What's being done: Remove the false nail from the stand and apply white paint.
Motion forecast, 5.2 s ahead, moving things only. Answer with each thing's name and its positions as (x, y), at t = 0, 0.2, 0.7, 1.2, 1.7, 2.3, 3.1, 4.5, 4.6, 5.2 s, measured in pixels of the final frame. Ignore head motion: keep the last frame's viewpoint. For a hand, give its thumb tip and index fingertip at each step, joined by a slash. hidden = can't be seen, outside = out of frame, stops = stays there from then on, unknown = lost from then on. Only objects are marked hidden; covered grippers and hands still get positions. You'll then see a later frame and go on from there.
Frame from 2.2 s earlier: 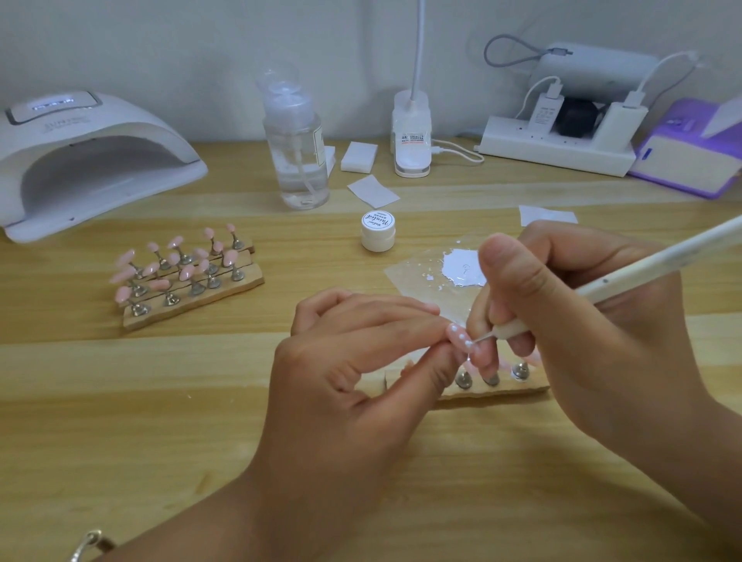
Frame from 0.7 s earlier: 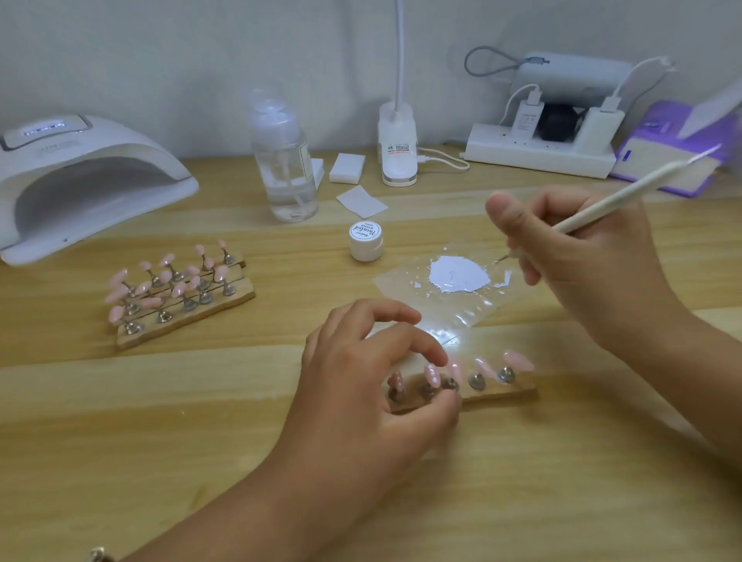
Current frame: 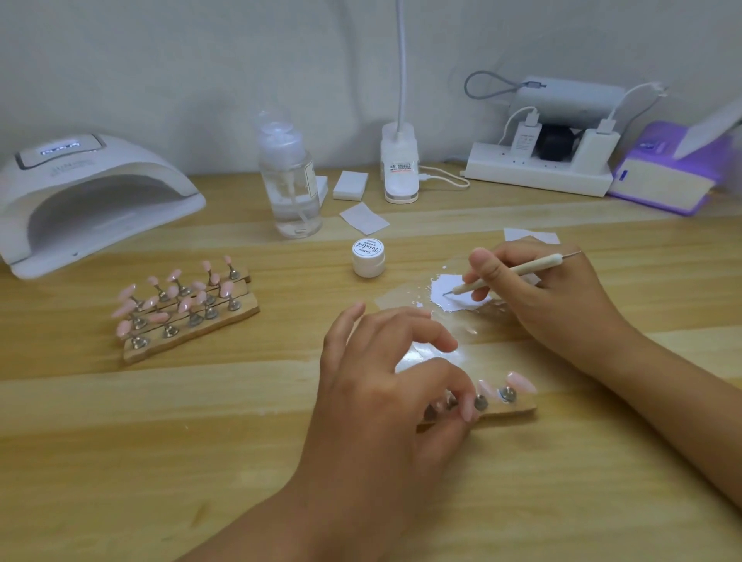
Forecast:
white dotting tool: (516, 271) (516, 271) (517, 273) (517, 272) (512, 275) (517, 271) (539, 261) (549, 300) (550, 304) (541, 308)
pink false nail on metal holder: (466, 404) (441, 360) (384, 327) (386, 331) (394, 336) (393, 336) (393, 338) (415, 340) stops
left hand: (473, 392)/(470, 407) (454, 359)/(449, 364) (395, 337)/(397, 340) (398, 334)/(401, 336) (410, 346)/(405, 338) (408, 346)/(403, 341) (404, 346)/(402, 341) unknown
right hand: (474, 250)/(466, 283) (478, 249)/(468, 282) (478, 251)/(470, 287) (480, 250)/(468, 281) (476, 250)/(461, 282) (479, 248)/(464, 282) (510, 225)/(487, 268) unknown

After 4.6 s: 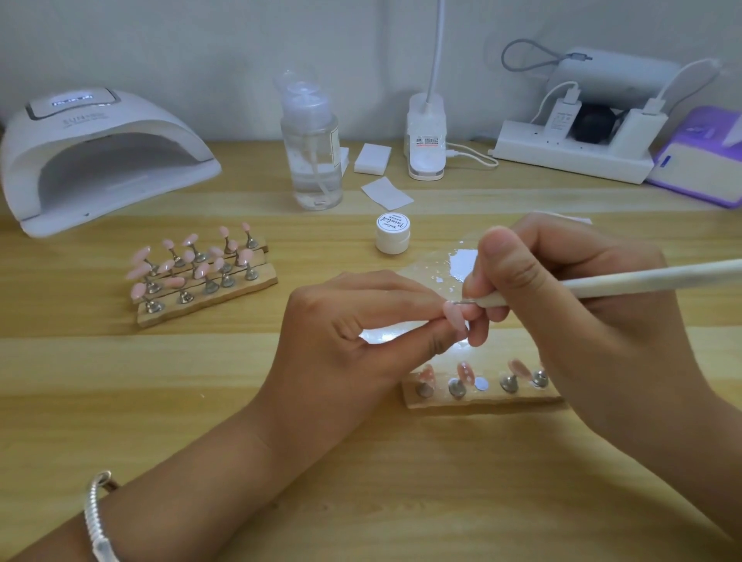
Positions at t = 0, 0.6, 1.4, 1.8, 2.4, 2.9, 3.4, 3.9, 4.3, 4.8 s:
white dotting tool: (620, 283) (612, 286) (621, 276) (681, 182) (562, 254) (558, 262) (559, 261) (568, 255) (614, 218) (621, 293)
pink false nail on metal holder: (454, 319) (455, 320) (454, 316) (449, 310) (436, 321) (444, 324) (442, 323) (444, 324) (444, 312) (450, 316)
left hand: (463, 320)/(470, 311) (455, 321)/(464, 310) (458, 320)/(462, 310) (449, 306)/(447, 313) (432, 331)/(445, 327) (451, 332)/(458, 330) (447, 330)/(455, 330) (451, 332)/(458, 322) (457, 322)/(457, 317) (461, 328)/(457, 324)
right hand: (396, 317)/(397, 367) (489, 241)/(474, 298) (494, 226)/(484, 291) (592, 128)/(576, 187) (525, 216)/(496, 261) (522, 223)/(492, 270) (520, 222)/(496, 269) (524, 218)/(502, 267) (571, 159)/(498, 203) (491, 236)/(485, 305)

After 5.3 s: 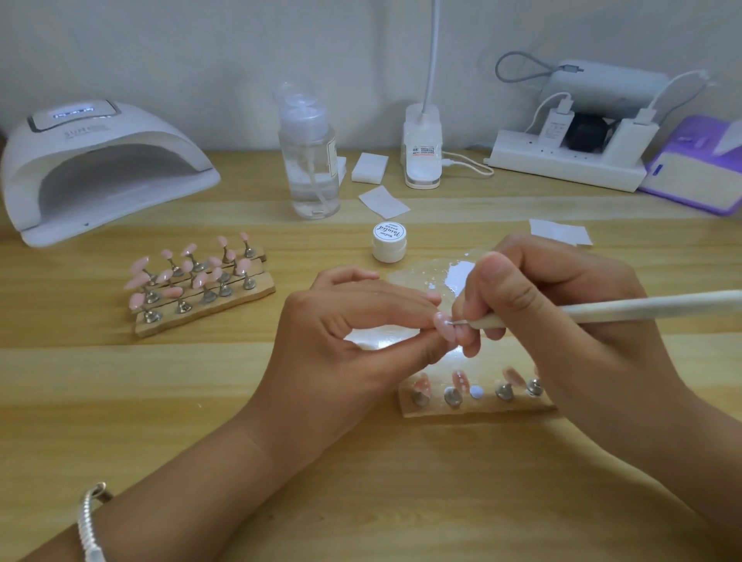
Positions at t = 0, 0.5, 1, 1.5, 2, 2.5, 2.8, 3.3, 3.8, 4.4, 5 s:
white dotting tool: (609, 311) (605, 301) (595, 241) (556, 268) (557, 276) (560, 277) (564, 276) (596, 249) hidden hidden hidden
pink false nail on metal holder: (445, 327) (445, 325) (430, 308) (423, 328) (423, 328) (424, 328) (423, 329) (436, 324) hidden hidden hidden
left hand: (461, 334)/(457, 330) (460, 337)/(457, 332) (439, 319)/(440, 320) (423, 340)/(430, 337) (422, 339)/(432, 335) (423, 341)/(429, 341) (421, 343)/(431, 339) (437, 336)/(442, 331) unknown
right hand: (483, 256)/(473, 316) (485, 250)/(475, 316) (517, 192)/(487, 229) (506, 241)/(500, 275) (506, 245)/(499, 278) (509, 247)/(503, 280) (511, 247)/(503, 279) (556, 194)/(509, 229) unknown

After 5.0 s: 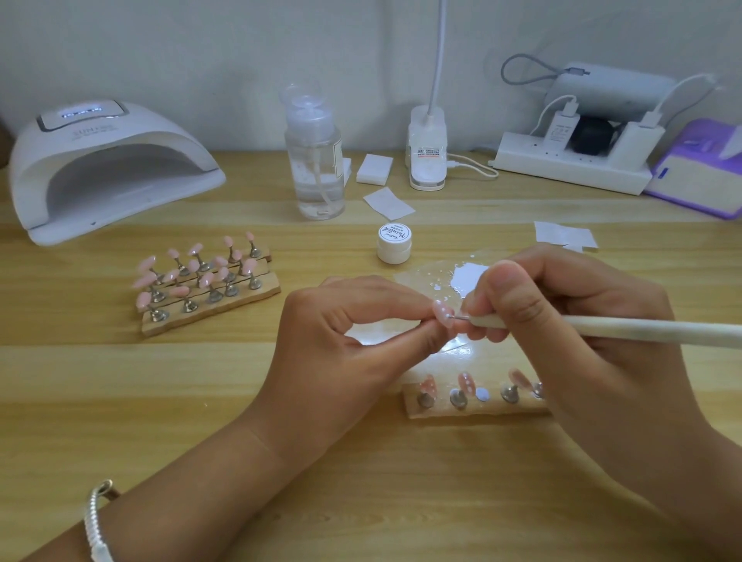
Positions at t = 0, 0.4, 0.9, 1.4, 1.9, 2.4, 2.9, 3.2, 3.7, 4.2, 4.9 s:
white dotting tool: hidden hidden (506, 309) (597, 340) (574, 380) (595, 388) (573, 281) (563, 192) (528, 245) stops
pink false nail on metal holder: hidden hidden (447, 313) (515, 350) (490, 378) stops
pink false nail on metal holder: (517, 382) (517, 382) (517, 382) (517, 382) (520, 386) (524, 389) (470, 297) (423, 308) (430, 324) stops

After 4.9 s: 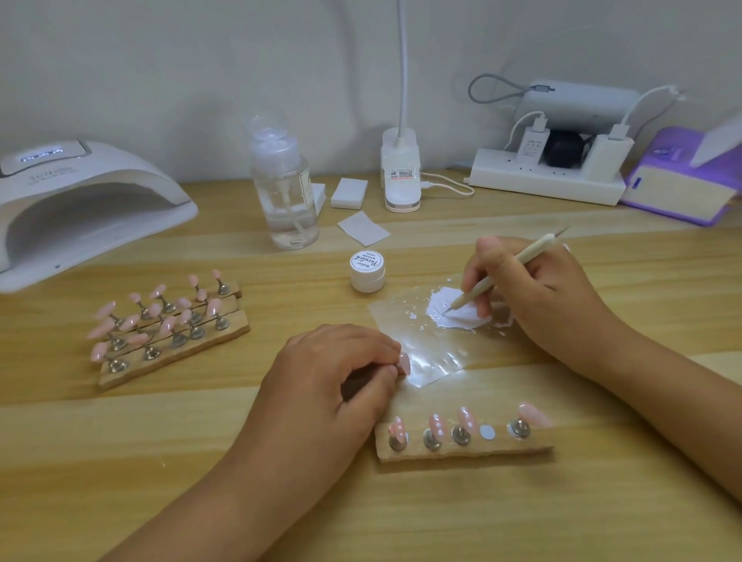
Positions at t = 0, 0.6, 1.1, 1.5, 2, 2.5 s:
white dotting tool: (506, 269) (518, 266) (520, 268) (521, 261) stops
right hand: (481, 234)/(469, 290) (490, 232)/(483, 288) (497, 230)/(486, 291) (500, 225)/(488, 285) stops

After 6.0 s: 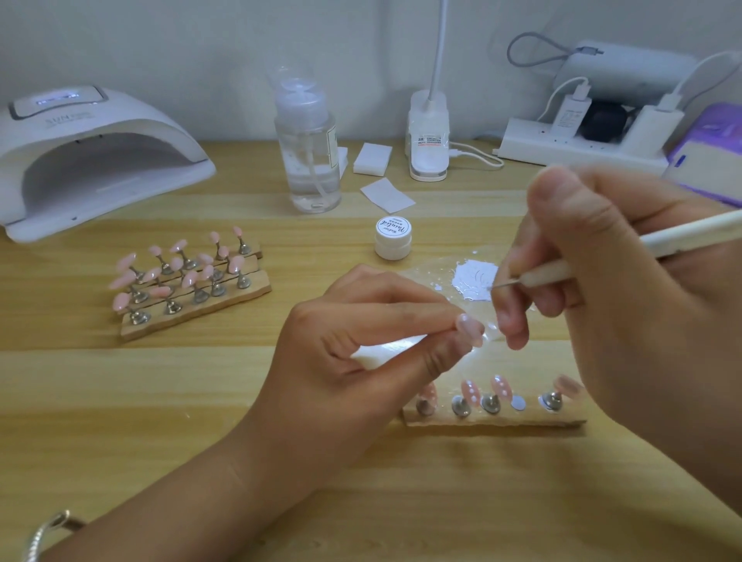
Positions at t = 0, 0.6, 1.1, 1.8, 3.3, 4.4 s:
white dotting tool: hidden (622, 198) (553, 243) (553, 245) (582, 239) hidden
pink false nail on metal holder: hidden (444, 313) (437, 325) (436, 327) (439, 326) hidden

